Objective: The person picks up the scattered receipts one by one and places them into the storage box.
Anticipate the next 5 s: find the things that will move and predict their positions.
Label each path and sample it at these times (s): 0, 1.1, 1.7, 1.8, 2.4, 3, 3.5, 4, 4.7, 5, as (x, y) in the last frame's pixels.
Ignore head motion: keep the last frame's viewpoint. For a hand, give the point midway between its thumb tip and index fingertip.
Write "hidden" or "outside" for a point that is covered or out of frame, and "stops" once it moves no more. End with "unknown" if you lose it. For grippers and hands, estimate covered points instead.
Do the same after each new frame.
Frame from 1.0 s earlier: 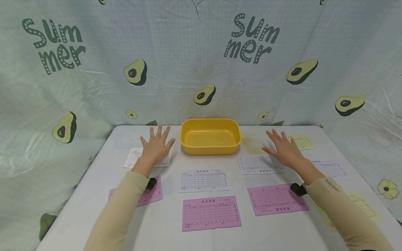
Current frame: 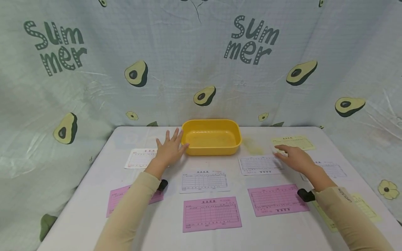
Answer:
white receipt with blue print: (261, 165) (261, 165) (262, 165) (262, 165) (263, 163) (266, 158) (269, 147) (260, 133) (237, 128) (227, 130)
right hand: (272, 151) (275, 157) (276, 158) (275, 157) (273, 153) (278, 143) (283, 134) (277, 125) (255, 122) (245, 123)

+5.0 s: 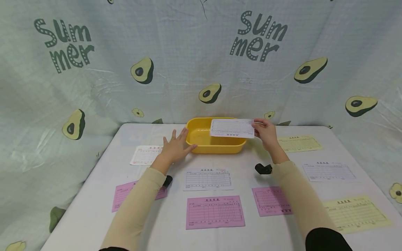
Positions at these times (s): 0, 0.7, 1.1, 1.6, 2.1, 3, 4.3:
white receipt with blue print: (232, 128) (218, 130) (216, 131) (215, 135) (214, 137) stops
right hand: (251, 121) (235, 120) (230, 121) (227, 122) (225, 124) (232, 123) (236, 139)

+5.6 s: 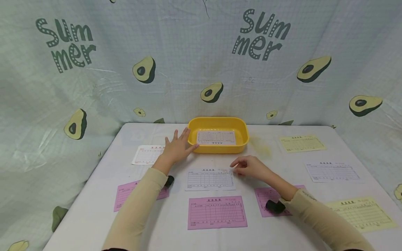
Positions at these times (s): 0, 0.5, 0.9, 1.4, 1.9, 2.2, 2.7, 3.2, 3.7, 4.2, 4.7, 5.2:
white receipt with blue print: (210, 179) (210, 179) (210, 179) (209, 179) (210, 178) (212, 177) (217, 175) (219, 177) (221, 174) (224, 157) (221, 143) (220, 132)
right hand: (230, 169) (228, 170) (227, 171) (228, 170) (228, 167) (229, 163) (234, 158) (231, 164) (234, 159) (240, 146) (238, 135) (238, 126)

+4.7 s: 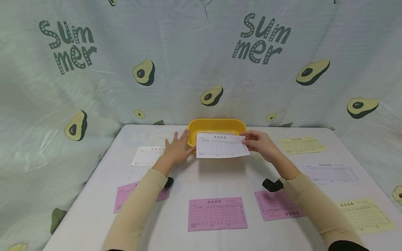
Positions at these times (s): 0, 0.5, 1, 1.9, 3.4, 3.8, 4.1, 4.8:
white receipt with blue print: (222, 146) (221, 135) (220, 131) (216, 135) (216, 141) stops
right hand: (238, 138) (239, 129) (238, 126) (230, 127) (227, 130) (228, 129) (226, 131) (227, 144)

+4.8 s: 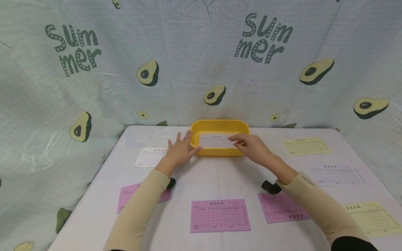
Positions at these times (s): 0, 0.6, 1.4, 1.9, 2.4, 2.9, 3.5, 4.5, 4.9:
right hand: (229, 143) (236, 158) (238, 182) (239, 192) (240, 200) (239, 205) stops

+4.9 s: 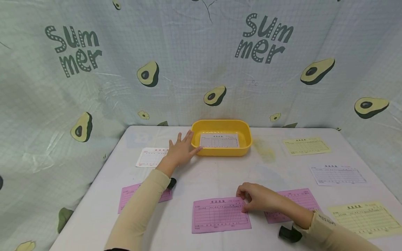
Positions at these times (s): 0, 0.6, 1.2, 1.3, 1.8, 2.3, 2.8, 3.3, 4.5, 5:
pink receipt: (221, 214) (221, 209) (223, 206) (224, 204) (229, 185) (232, 165) (233, 151) (230, 140) (216, 137) (215, 139)
right hand: (237, 206) (236, 199) (235, 192) (236, 190) (241, 173) (246, 157) (248, 145) (244, 135) (226, 130) (225, 132)

